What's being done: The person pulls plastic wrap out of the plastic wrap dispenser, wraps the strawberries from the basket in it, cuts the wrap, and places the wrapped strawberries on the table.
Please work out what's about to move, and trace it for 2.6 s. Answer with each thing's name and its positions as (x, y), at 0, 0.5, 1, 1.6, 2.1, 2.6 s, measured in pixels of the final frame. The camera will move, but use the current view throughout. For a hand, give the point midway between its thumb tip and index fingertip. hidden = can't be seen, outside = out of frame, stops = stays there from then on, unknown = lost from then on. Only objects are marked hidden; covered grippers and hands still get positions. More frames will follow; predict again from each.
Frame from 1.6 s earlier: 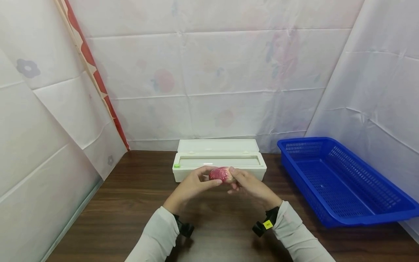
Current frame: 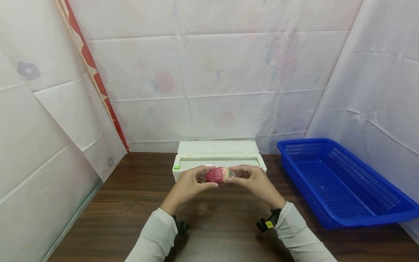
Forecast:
plastic-wrapped strawberry: (218, 175) (217, 175) (217, 177) (220, 189) (220, 194) hidden
left hand: (211, 178) (211, 178) (211, 180) (210, 190) (209, 197) unknown
right hand: (224, 176) (223, 176) (223, 179) (222, 190) (221, 195) unknown

